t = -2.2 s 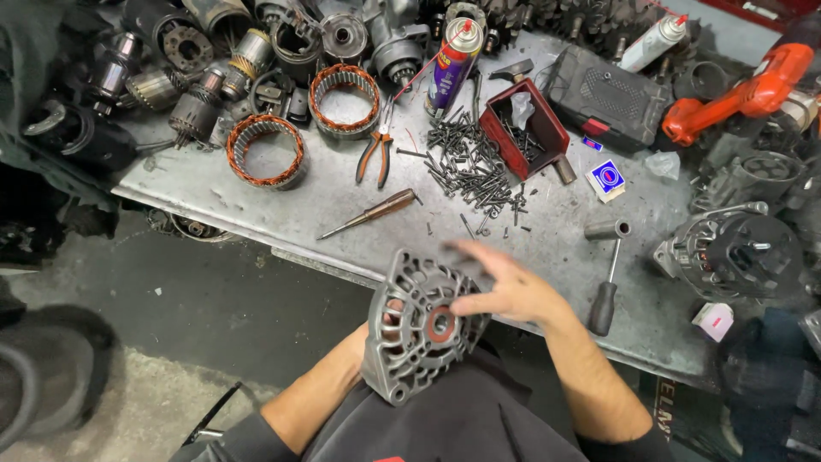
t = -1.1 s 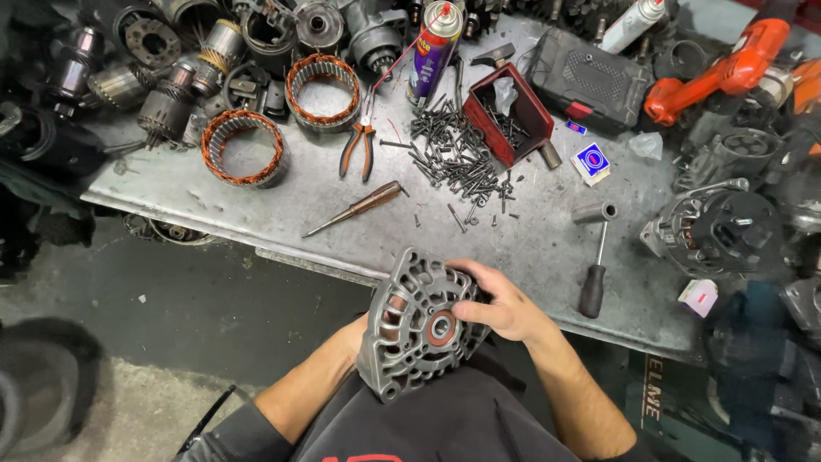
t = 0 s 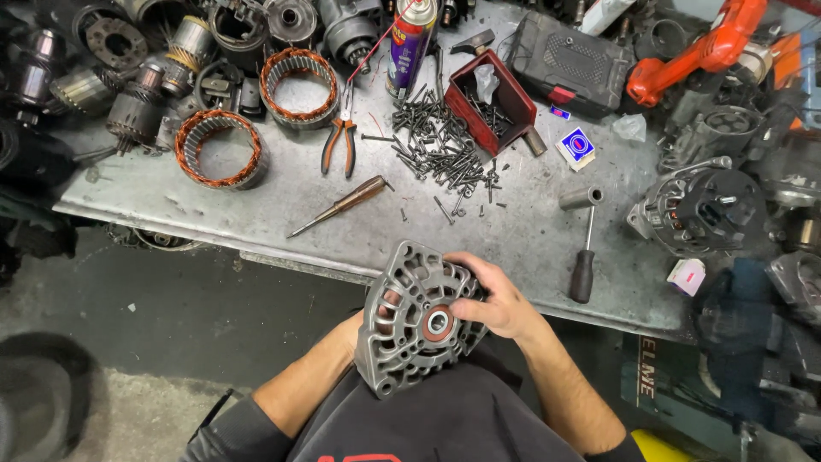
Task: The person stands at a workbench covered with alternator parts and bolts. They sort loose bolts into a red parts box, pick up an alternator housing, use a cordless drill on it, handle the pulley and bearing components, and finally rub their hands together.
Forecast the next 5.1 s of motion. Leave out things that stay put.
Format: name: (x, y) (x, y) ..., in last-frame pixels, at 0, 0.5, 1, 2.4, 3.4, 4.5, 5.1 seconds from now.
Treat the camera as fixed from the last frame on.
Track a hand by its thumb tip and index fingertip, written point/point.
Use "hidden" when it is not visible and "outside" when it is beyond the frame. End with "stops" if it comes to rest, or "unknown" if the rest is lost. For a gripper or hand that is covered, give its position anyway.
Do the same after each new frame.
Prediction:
silver alternator housing with bearing: (421, 320) (425, 313) (430, 308) (428, 311) (422, 310) (392, 326) (378, 259)
left hand: (411, 286)/(437, 294) (381, 277)/(402, 283) (419, 279)/(442, 287) (433, 293)/(452, 297) (394, 275)/(410, 277) (387, 321)/(407, 317) (371, 287)/(390, 276)
right hand: (455, 309)/(440, 263) (461, 301)/(446, 258) (470, 291)/(456, 256) (485, 303)/(487, 277) (474, 302)/(480, 293) (421, 310)/(437, 299) (410, 231)/(406, 212)

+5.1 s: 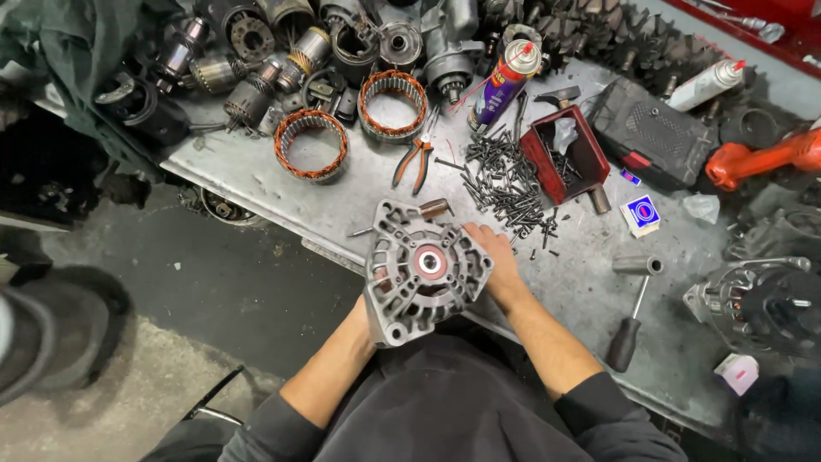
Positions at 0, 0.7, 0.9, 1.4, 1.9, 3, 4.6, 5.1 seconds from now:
silver alternator housing with bearing: (425, 272) (470, 276) (469, 281) (436, 322) (414, 315) (444, 283) hidden hidden
orange cordless drill: (785, 151) (785, 151) (785, 151) (785, 151) (785, 151) (785, 151) (785, 151) (813, 139)
left hand: (413, 297)/(432, 291) (470, 273)/(488, 263) (469, 278)/(485, 263) (448, 304)/(464, 313) (413, 302)/(435, 306) (439, 275)/(458, 281) unknown
right hand: (457, 255)/(457, 236) (499, 303)/(495, 299) (499, 304)/(497, 300) (461, 338)/(469, 321) (463, 234)/(474, 225) (489, 297)/(496, 288) (740, 187)/(753, 191) (765, 140)/(775, 151)

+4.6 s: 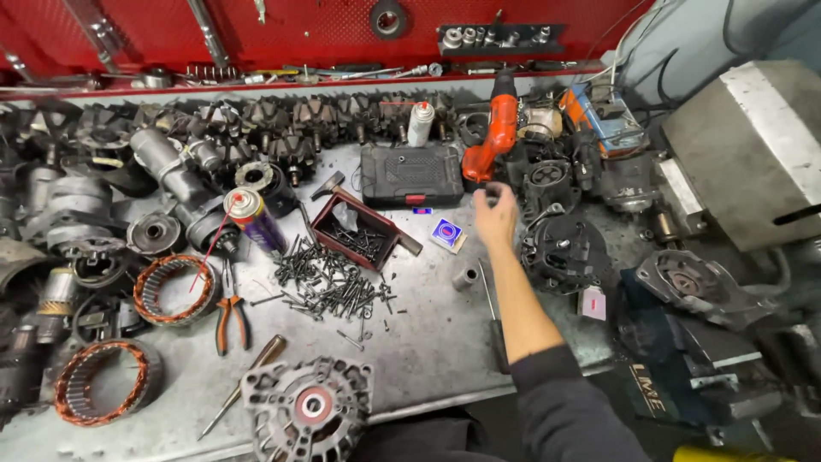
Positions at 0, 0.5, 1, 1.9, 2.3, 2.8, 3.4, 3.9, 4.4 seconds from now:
orange cordless drill: (498, 131) (499, 130) (532, 149) outside outside (513, 460) outside outside outside
right hand: (474, 191)/(487, 187) (475, 146)/(488, 147) (497, 167)/(517, 142) outside outside outside outside outside outside

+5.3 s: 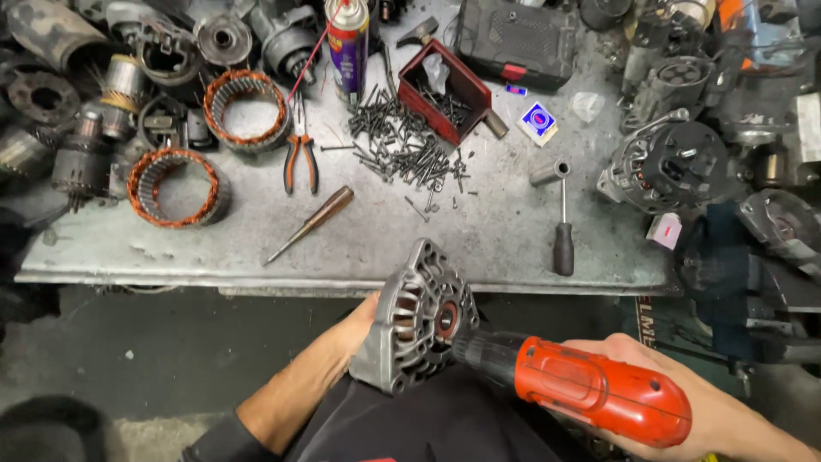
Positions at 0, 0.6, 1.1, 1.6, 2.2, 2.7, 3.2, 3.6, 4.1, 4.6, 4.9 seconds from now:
silver alternator housing with bearing: (416, 317) (420, 309) (423, 309) (420, 312) hidden hidden (430, 323) (428, 328) (423, 327) (422, 323) (422, 314)
orange cordless drill: (584, 386) (615, 379) (606, 379) (587, 377) (589, 381) (643, 365) (629, 366) (628, 370) (623, 365) (617, 354) (615, 346)
left hand: (406, 292)/(428, 302) (419, 291)/(446, 301) (424, 297)/(447, 299) (413, 314)/(433, 299) unknown
right hand: (557, 419)/(543, 403) (603, 426)/(585, 374) (598, 427)/(580, 373) (589, 424)/(566, 381) (588, 424)/(568, 381) (620, 408)/(622, 381) (612, 405)/(612, 375) (610, 413)/(594, 366) (610, 406)/(593, 356) (608, 396)/(588, 347) (605, 390)/(587, 345)

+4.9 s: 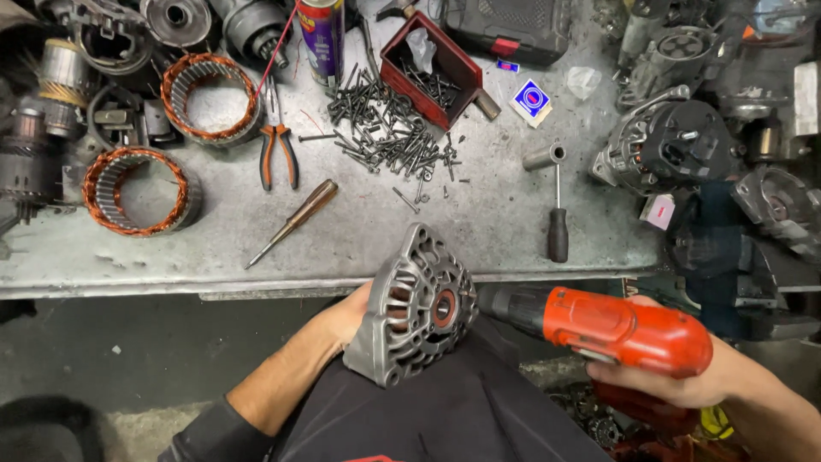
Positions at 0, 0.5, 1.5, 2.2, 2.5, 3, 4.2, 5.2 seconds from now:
silver alternator housing with bearing: (412, 305) (414, 300) (422, 297) (411, 291) (416, 307) (413, 312) (370, 245) (378, 108)
orange cordless drill: (609, 332) (615, 335) (617, 294) (601, 325) (615, 339) (622, 337) (558, 282) (580, 286)
left hand: (403, 283)/(425, 288) (410, 300)/(431, 280) (433, 304)/(446, 261) (401, 275)/(427, 267) (410, 306)/(421, 266) (418, 328)/(432, 280) (370, 263)/(387, 225) (363, 142)/(388, 104)
right hand: (600, 377)/(581, 333) (605, 376)/(583, 337) (593, 306)/(605, 260) (572, 339)/(564, 293) (584, 359)/(562, 312) (597, 366)/(582, 332) (534, 301)/(534, 286) (555, 298)/(552, 277)

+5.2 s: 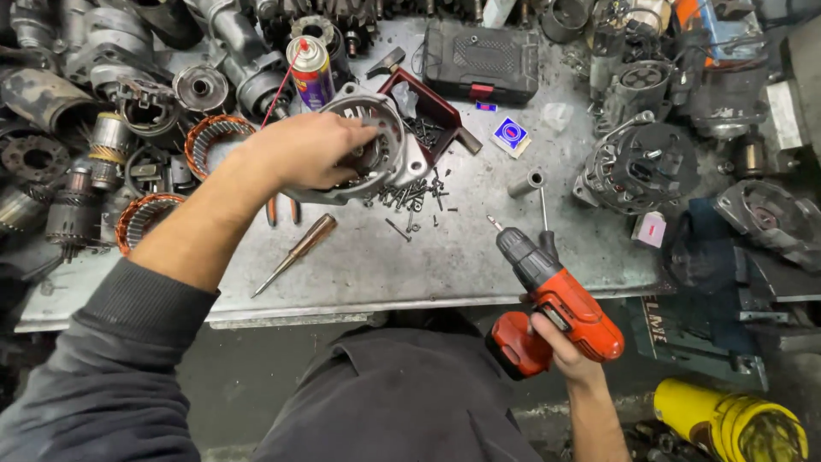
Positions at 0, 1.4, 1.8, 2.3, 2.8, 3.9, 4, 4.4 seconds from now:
silver alternator housing with bearing: (359, 148) (354, 299) (344, 310) (342, 335) (330, 341) (331, 349) (333, 349) (329, 355)
orange cordless drill: (558, 305) (534, 241) (528, 217) stops
red parts box: (423, 113) (423, 113) (423, 113) (423, 113) (423, 113) (415, 131) stops
left hand: (347, 177)/(368, 144) (334, 286)/(349, 283) (337, 310)/(341, 287) (326, 320)/(332, 304) (291, 339)/(302, 327) (309, 339)/(326, 337) (313, 341)/(326, 336) (307, 345)/(325, 340)
right hand: (537, 318)/(534, 298) (502, 263)/(519, 237) (553, 299)/(592, 272) (376, 192)/(388, 157) (385, 156)/(385, 148) (427, 165)/(431, 158) (425, 159)/(429, 151) (415, 165)/(409, 153)

